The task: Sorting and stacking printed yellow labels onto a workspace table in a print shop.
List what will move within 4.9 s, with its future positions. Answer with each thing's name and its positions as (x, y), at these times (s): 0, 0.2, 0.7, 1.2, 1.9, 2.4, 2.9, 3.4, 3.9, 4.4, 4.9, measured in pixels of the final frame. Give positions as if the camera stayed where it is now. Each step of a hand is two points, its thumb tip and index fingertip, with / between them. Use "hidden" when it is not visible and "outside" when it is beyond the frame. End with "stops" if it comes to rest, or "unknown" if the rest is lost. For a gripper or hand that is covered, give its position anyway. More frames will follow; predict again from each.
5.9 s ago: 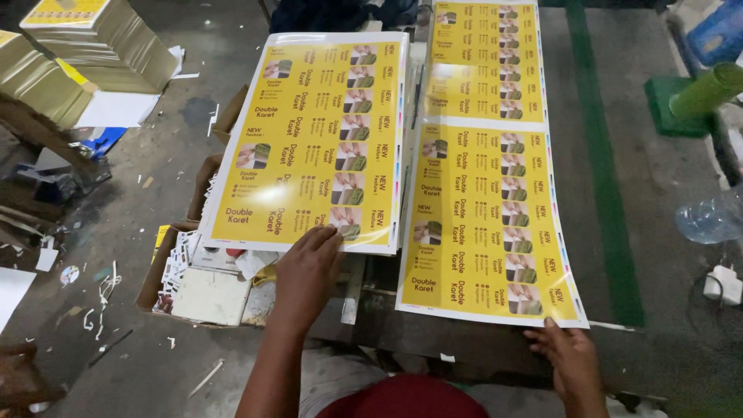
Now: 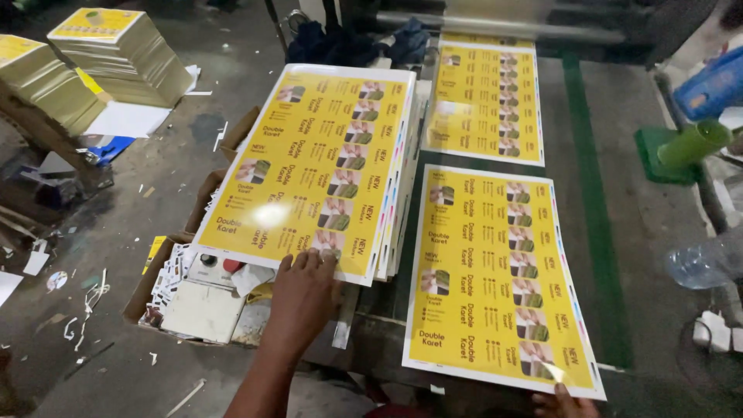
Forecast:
yellow printed label sheet: (493, 273) (491, 257) (500, 227) (482, 122) stops
yellow printed label sheet: (316, 163) (322, 165) (326, 159) (364, 197) (447, 237) (473, 258) (496, 276) (497, 267) (497, 269) (490, 269) (489, 270)
yellow printed label sheet: hidden hidden hidden (279, 157) (279, 157) (309, 159) (322, 146) (357, 147) (350, 151) (329, 155) (329, 157)
left hand: (336, 282)/(325, 252) (338, 280)/(329, 252) (331, 274)/(327, 251) (416, 296)/(412, 285) (369, 274)/(372, 256) (354, 277)/(337, 243) (326, 237)/(321, 221) (353, 271)/(353, 254) stops
right hand: (560, 387)/(561, 375) (544, 371)/(540, 365) (536, 318)/(529, 317) (474, 336)/(467, 320) (540, 348)/(535, 329) unknown

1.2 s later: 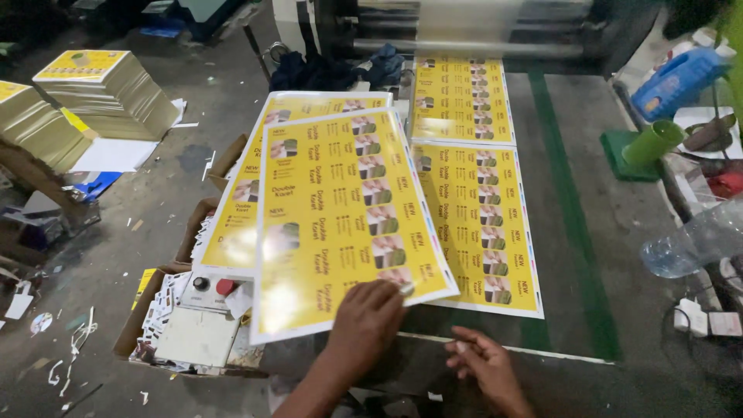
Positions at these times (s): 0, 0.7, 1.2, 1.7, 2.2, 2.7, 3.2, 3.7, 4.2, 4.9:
yellow printed label sheet: (342, 215) (420, 253) (451, 269) (476, 283) (472, 263) (464, 262) (449, 265) (446, 265) (445, 261) (437, 237)
yellow printed label sheet: (250, 180) (250, 180) (284, 182) (290, 168) (324, 167) (319, 172) (299, 176) (299, 178) (311, 177) (296, 182)
left hand: (401, 309)/(397, 298) (356, 291)/(358, 273) (341, 296)/(323, 264) (310, 257)/(304, 242) (339, 289)/(338, 273) (342, 290)/(340, 272) (343, 290)/(339, 272) (345, 290)/(339, 273) (343, 292)/(339, 273) (347, 294)/(351, 273)
right hand: (463, 347)/(456, 332) (531, 355)/(525, 337) unknown

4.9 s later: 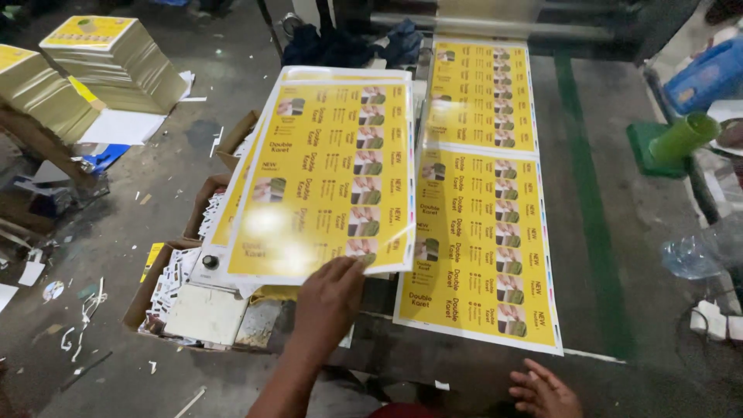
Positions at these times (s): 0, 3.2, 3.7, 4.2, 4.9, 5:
yellow printed label sheet: (331, 174) (456, 239) (474, 243) (487, 288) (484, 282) (484, 278)
left hand: (360, 282)/(365, 260) (202, 255)/(188, 250) (204, 254)/(195, 245) (192, 265)/(188, 265) (305, 280)/(278, 261) (315, 285)/(296, 265)
right hand: (533, 373)/(527, 364) (517, 359)/(519, 341) (540, 354)/(536, 336) (563, 412)/(562, 396) (555, 409)/(542, 410) (555, 404)/(542, 399)

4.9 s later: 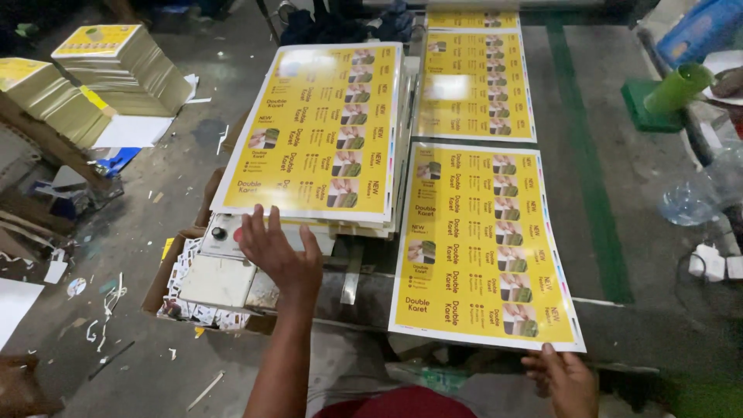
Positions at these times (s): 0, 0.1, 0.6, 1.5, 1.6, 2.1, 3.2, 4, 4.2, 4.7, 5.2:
yellow printed label sheet: (482, 240) (483, 235) (484, 194) (448, 92) stops
yellow printed label sheet: (322, 128) (322, 128) (322, 128) (319, 129) (318, 130) (337, 122) (308, 121) (380, 185) (415, 198) (460, 229) (500, 256)
left hand: (302, 229)/(275, 209) (311, 233)/(292, 213) (356, 229)/(343, 199) (363, 225)/(347, 200) (363, 224)/(347, 202) (355, 219)/(351, 205) (341, 218)/(343, 198) (449, 311)/(448, 285) (365, 266)/(361, 246) (210, 229)/(200, 228) (226, 239)/(214, 239)
right hand: (551, 347)/(539, 350) (550, 343)/(539, 342) (541, 303)/(532, 299) (514, 312)/(511, 304) (511, 310)/(508, 303) (497, 328)/(496, 322) (497, 311)/(498, 306) (471, 289)/(461, 276) (505, 297)/(498, 293) unknown

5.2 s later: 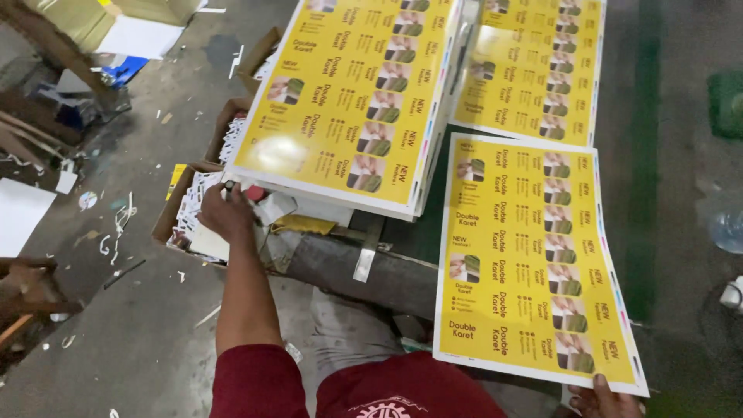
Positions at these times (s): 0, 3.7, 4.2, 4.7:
yellow printed label sheet: (528, 255) outside stops
yellow printed label sheet: (354, 87) hidden hidden (521, 242)
yellow printed label sheet: hidden (346, 80) (345, 61) (360, 82)
left hand: (238, 188)/(226, 187) (397, 224)/(378, 176) (364, 171)/(361, 162) (374, 210)/(376, 195)

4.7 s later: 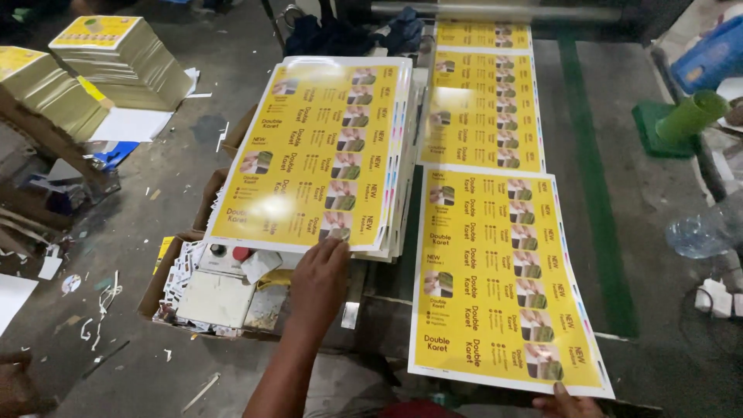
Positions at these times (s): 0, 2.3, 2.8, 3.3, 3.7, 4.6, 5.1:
yellow printed label sheet: (497, 273) (463, 112) stops
yellow printed label sheet: (319, 151) hidden hidden (480, 272) (480, 268) (478, 248) (494, 215)
left hand: (346, 259)/(345, 246) (175, 256)/(168, 251) (219, 254)/(205, 256) (218, 254)/(208, 257) (219, 253)/(207, 256) (280, 251)/(267, 233) (340, 270)/(327, 235)

